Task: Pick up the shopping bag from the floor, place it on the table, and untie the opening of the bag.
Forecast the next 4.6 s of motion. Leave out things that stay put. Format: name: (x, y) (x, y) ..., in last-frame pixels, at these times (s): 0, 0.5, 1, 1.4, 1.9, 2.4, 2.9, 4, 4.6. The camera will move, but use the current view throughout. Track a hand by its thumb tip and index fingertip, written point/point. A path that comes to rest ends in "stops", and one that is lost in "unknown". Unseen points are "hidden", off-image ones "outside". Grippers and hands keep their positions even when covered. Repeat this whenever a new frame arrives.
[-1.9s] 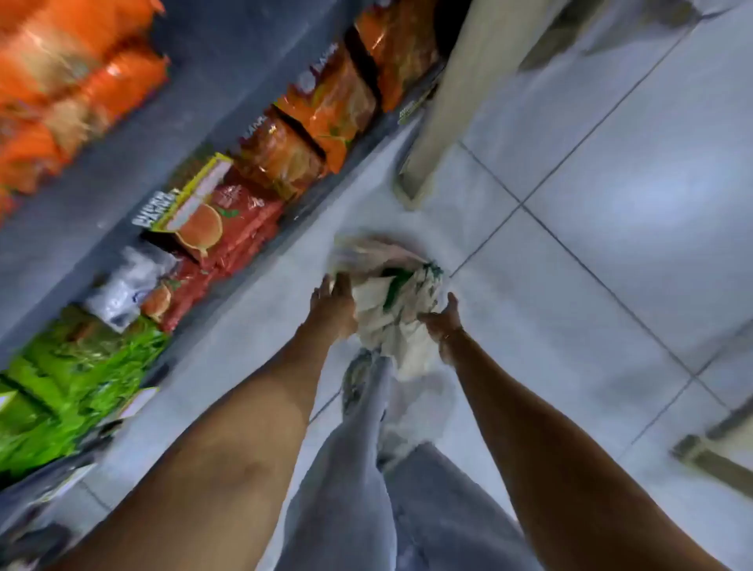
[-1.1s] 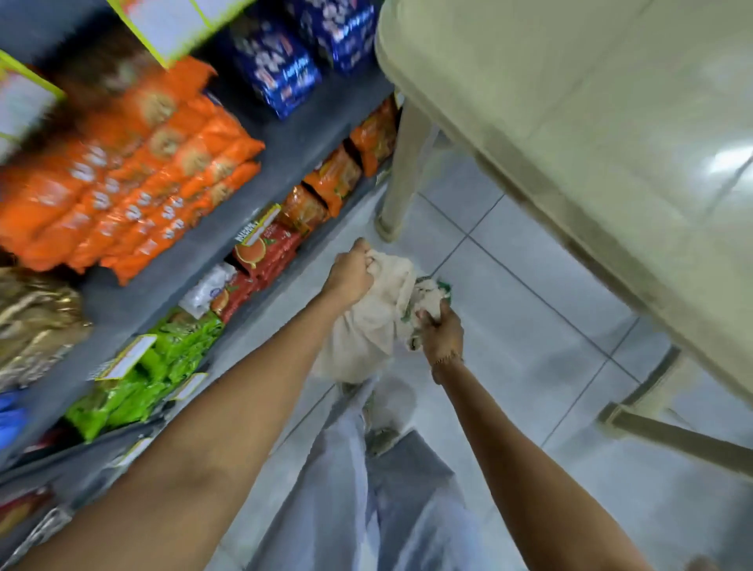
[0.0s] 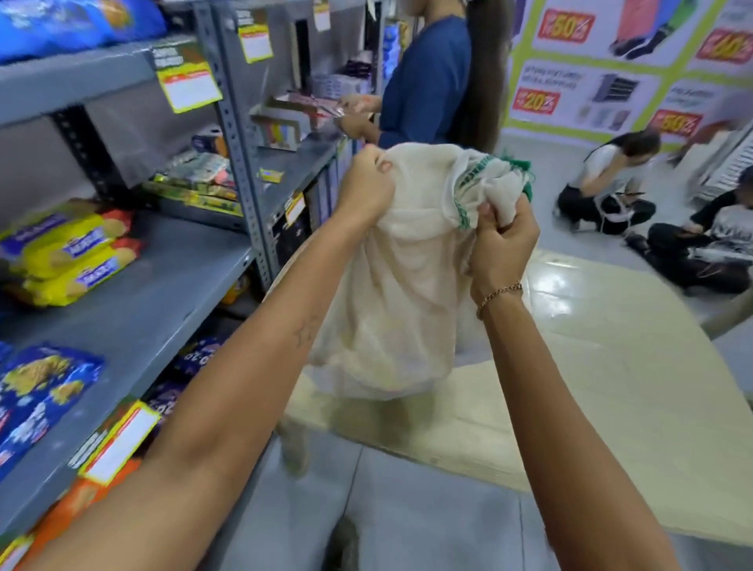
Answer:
white cloth bag with green handles: (400, 271) (401, 300) (415, 346) (416, 337) (424, 338) (416, 340) stops
left hand: (379, 167)/(379, 173) (381, 244)/(386, 251) (453, 284)/(458, 268) (455, 315)/(440, 294) (412, 300)/(420, 296) (452, 318)/(445, 310) (370, 248)/(380, 263) (435, 308)/(441, 317) (426, 310)/(436, 305)
right hand: (481, 206)/(484, 191) (461, 275)/(458, 267) (468, 332)/(460, 331) (449, 303)/(450, 299) (491, 310)/(498, 313) (484, 302)/(489, 307) (508, 316)/(510, 316) (451, 323)/(448, 321) (453, 308)/(440, 309)

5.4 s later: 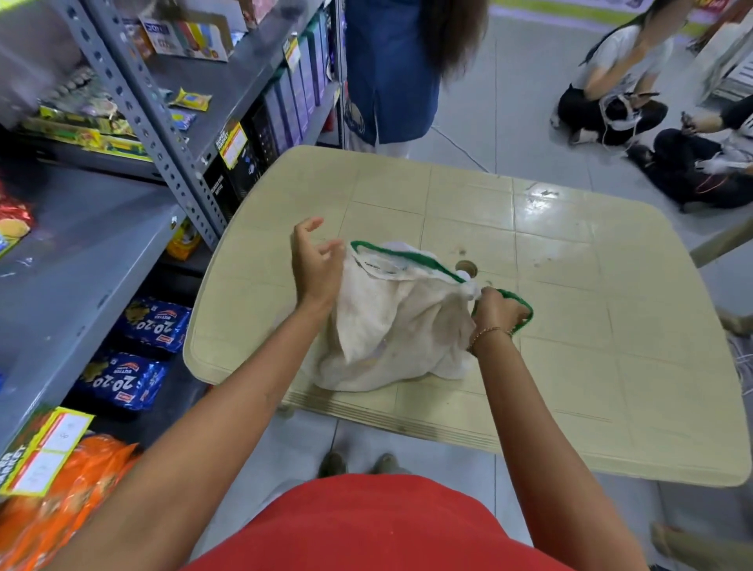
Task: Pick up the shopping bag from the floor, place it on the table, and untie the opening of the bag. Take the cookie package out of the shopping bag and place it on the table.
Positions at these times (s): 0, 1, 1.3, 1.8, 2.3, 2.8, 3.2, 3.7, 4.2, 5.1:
white cloth bag with green handles: (394, 324) (386, 334) (381, 327) (383, 316) (384, 321) (378, 321) (384, 326) (378, 325) (390, 324) (382, 321)
left hand: (336, 248)/(325, 225) (325, 379)/(307, 362) (320, 338)/(304, 313) (394, 332)/(379, 277) (387, 271)/(395, 219) (423, 266)/(458, 248) (448, 280)/(430, 276) (433, 269)/(441, 267) (390, 198)/(395, 209) (324, 325)/(316, 283)
right hand: (484, 291)/(498, 296) (422, 349)/(423, 348) (403, 296)/(412, 319) (413, 269)/(428, 239) (454, 251)/(449, 263) (462, 304)/(467, 307) (453, 299)/(457, 302) (450, 292)/(454, 290) (515, 315)/(518, 304) (402, 276)/(398, 268)

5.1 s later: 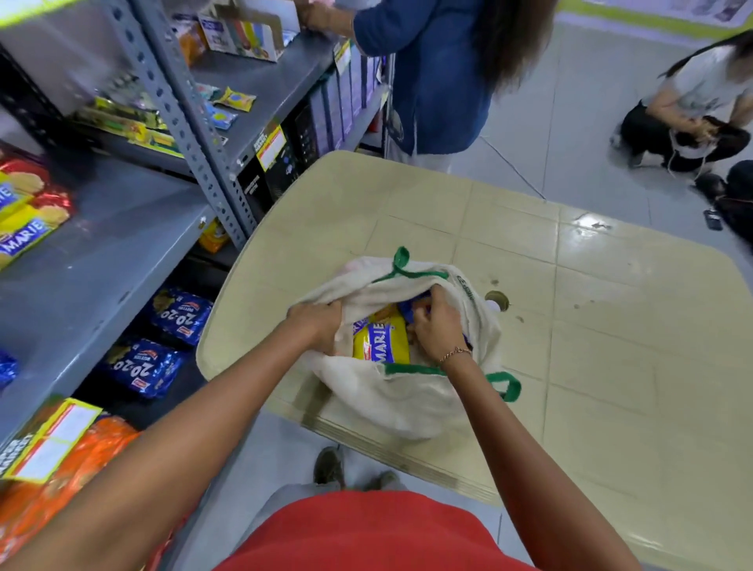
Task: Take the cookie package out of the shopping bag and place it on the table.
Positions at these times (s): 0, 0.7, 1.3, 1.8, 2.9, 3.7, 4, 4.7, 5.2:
white cloth bag with green handles: (398, 347) (370, 311) (375, 313) (372, 321) (380, 320) (381, 322) (375, 328) (366, 326) (366, 326)
yellow Marie biscuit pack: hidden (341, 272) (340, 285) (372, 291) (553, 429) stops
yellow Marie biscuit pack: (382, 339) (382, 339) (382, 339) (382, 339) (382, 339) (358, 314) (341, 319) (303, 313) (487, 331)
left hand: (336, 348)/(333, 302) (308, 263)/(308, 258) (334, 308)/(324, 314) (323, 259)/(324, 313) (527, 409)/(498, 393) (381, 360)/(375, 336) (327, 346)/(322, 375) (299, 305)/(291, 313) (460, 321)/(444, 308)
right hand: (424, 307)/(421, 298) (425, 289)/(418, 279) (340, 256)/(359, 274) (393, 267)/(399, 285) (591, 443)/(591, 434) (386, 329)/(389, 335) (364, 308)/(377, 289) (340, 296)/(362, 302) (545, 333)/(528, 354)

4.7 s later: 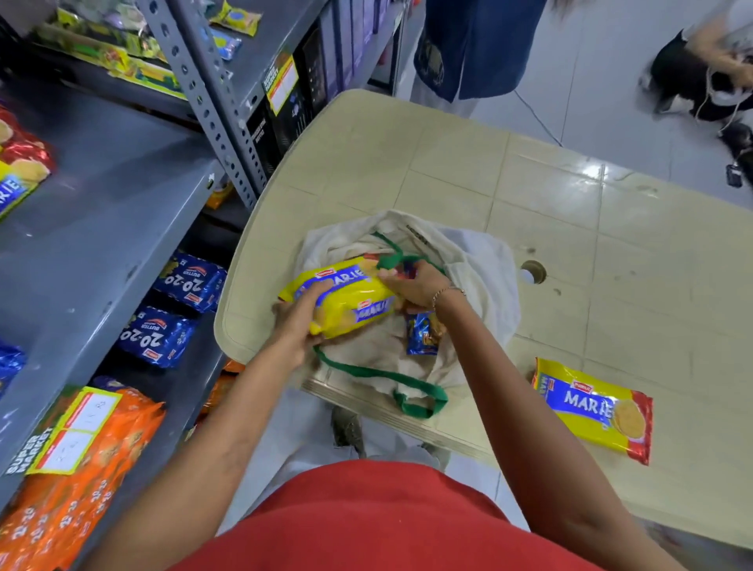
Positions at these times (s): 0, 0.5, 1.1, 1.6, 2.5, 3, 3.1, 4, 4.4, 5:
yellow Marie biscuit pack: (344, 295) (545, 321) (601, 334) stops
blue 20-20 butter cookie pack: (422, 324) (422, 324) (422, 324) (422, 324) (420, 306) (433, 335) (470, 351) (722, 416) (718, 440) (713, 449)
left hand: (332, 282)/(319, 287) (522, 308)/(498, 289) (590, 322)/(558, 305) (452, 261)/(458, 256) (427, 317)/(410, 314) (408, 282)/(404, 314) (427, 299)/(435, 332) (693, 379)/(680, 384) (706, 435)/(680, 419) (545, 321)/(534, 318)
right hand: (376, 271)/(396, 276) (619, 325)/(588, 341) (653, 349)/(644, 347) (575, 293)/(559, 283) (435, 317)/(427, 323) (462, 341)/(459, 346) (500, 347)/(491, 355) outside outside (662, 358)/(654, 347)

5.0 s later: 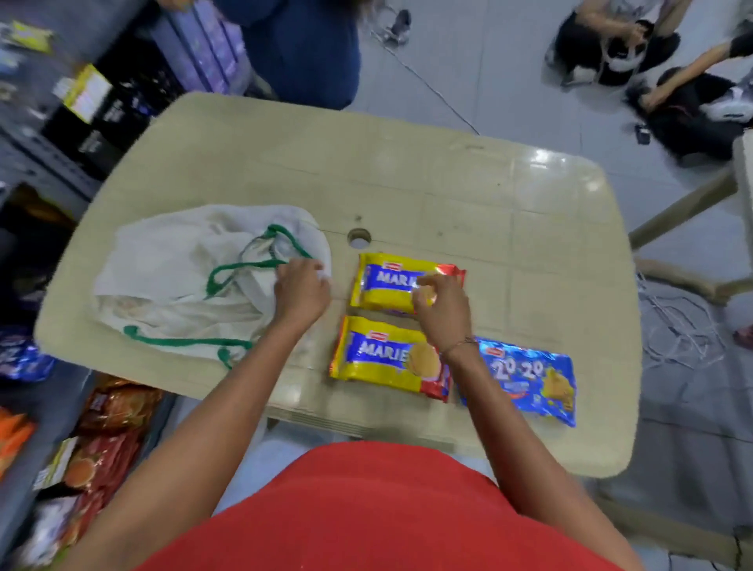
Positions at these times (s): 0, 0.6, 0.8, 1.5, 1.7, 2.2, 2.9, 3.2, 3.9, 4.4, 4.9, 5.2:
white cloth bag with green handles: (212, 283) (221, 281) (222, 280) (237, 271) (254, 271) (201, 270) (211, 284) stops
blue 20-20 butter cookie pack: hidden hidden hidden (275, 267) (283, 259) (225, 270) (213, 281) (214, 271) (257, 235) (526, 290) (525, 300) (525, 300)
left hand: (320, 276)/(320, 276) (195, 321)/(203, 280) (192, 284)/(199, 249) (248, 246)/(257, 250) (251, 236)/(258, 218) (215, 247)/(210, 231) (202, 240)/(201, 254) (188, 263)/(189, 239) (219, 215)/(228, 225) (494, 280)/(486, 271) (518, 299)/(477, 279) (527, 300)/(491, 276)
right hand: (416, 294)/(419, 285) (217, 328)/(229, 299) (239, 335)/(260, 302) (288, 268)/(311, 247) (296, 255)/(320, 245) (238, 273)/(253, 249) (236, 281)/(246, 245) (237, 276)/(264, 246) (285, 233)/(284, 244) (574, 294)/(560, 308) (567, 296)/(560, 305) (567, 296)/(575, 303)

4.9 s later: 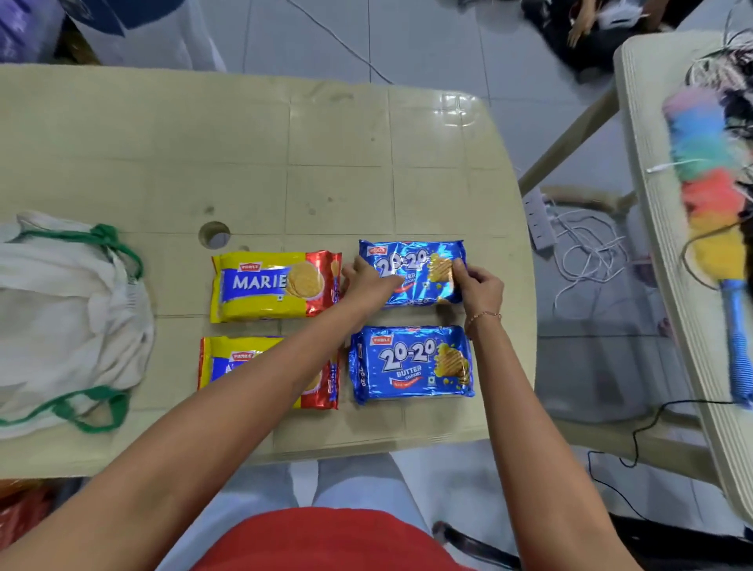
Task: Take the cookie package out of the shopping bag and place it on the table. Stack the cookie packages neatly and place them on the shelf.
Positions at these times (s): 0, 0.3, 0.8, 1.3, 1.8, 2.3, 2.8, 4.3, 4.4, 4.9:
yellow Marie biscuit pack: (269, 372) (269, 372) (273, 372) (263, 283) (266, 269) (159, 277) outside outside outside hidden
yellow Marie biscuit pack: (277, 285) (277, 285) (277, 285) (278, 297) (279, 310) (198, 317) outside outside outside hidden
left hand: (401, 275)/(360, 258) (405, 279)/(370, 255) (251, 360)/(219, 351) (232, 279)/(215, 264) (231, 262)/(250, 275) (92, 283)/(129, 281) outside outside outside (58, 377)/(54, 395)
right hand: (453, 261)/(449, 271) (451, 263)/(463, 266) (319, 359)/(338, 357) (320, 271)/(329, 289) (313, 261)/(308, 280) (218, 255)/(225, 274) outside outside outside (128, 340)/(130, 341)

